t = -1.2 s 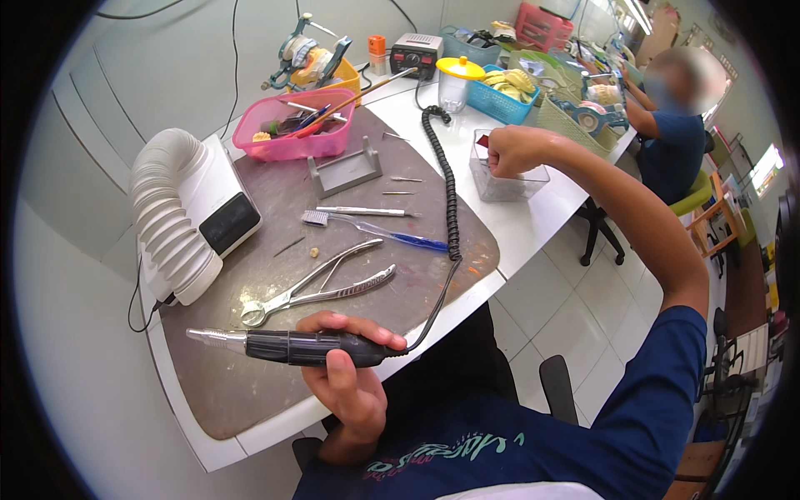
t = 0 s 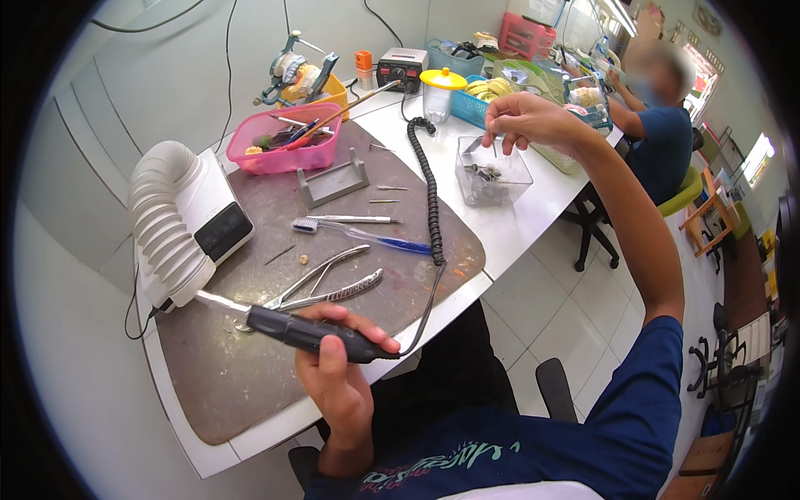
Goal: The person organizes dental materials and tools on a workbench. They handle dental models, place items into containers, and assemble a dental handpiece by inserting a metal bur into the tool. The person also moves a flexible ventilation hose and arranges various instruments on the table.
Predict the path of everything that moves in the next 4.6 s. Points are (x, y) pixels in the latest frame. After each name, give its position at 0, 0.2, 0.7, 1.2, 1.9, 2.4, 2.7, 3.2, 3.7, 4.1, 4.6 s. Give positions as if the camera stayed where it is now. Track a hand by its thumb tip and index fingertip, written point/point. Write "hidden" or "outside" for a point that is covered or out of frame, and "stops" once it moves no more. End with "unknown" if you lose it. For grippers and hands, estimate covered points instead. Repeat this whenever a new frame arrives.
black and silver dental handpiece: (300, 332) (352, 293) (403, 280) (413, 283) (412, 282) (392, 275) (383, 274) (377, 274) (375, 277) (374, 277) (350, 277)
thin metal dental bur: (494, 147) (500, 130) (377, 166) (372, 172) (367, 180) (348, 185) (335, 185) (324, 182) (320, 192) (318, 192) (288, 205)
left hand: (329, 338)/(342, 307) (398, 321)/(408, 300) (442, 322)/(441, 308) (448, 325)/(444, 311) (445, 325)/(448, 312) (419, 314)/(439, 305) (406, 307)/(432, 300) (403, 312)/(429, 301) (407, 320)/(425, 304) (397, 314)/(425, 303) (382, 312)/(414, 300)
right hand: (488, 130)/(490, 134) (489, 114)/(479, 110) (377, 143)/(371, 130) (371, 151)/(361, 144) (362, 163)/(356, 162) (344, 171)/(346, 166) (329, 170)/(330, 172) (334, 164)/(339, 183) (315, 183)/(326, 201) (317, 180)/(325, 197) (339, 299)/(403, 280)

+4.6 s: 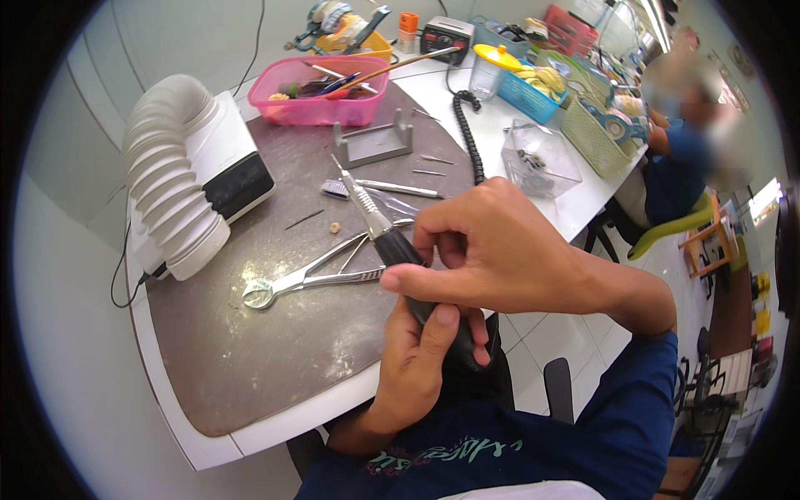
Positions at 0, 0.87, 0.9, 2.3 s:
black and silver dental handpiece: (402, 257) (389, 275) (389, 276) (402, 286)
thin metal dental bur: (335, 161) (314, 179) stops
left hand: (442, 303)/(467, 289) (417, 305)/(442, 286) (416, 306)/(441, 286) (428, 318)/(441, 283)
right hand: (394, 285)/(460, 266) (484, 143)/(488, 130) (505, 133)/(509, 117) (597, 291)/(593, 292)

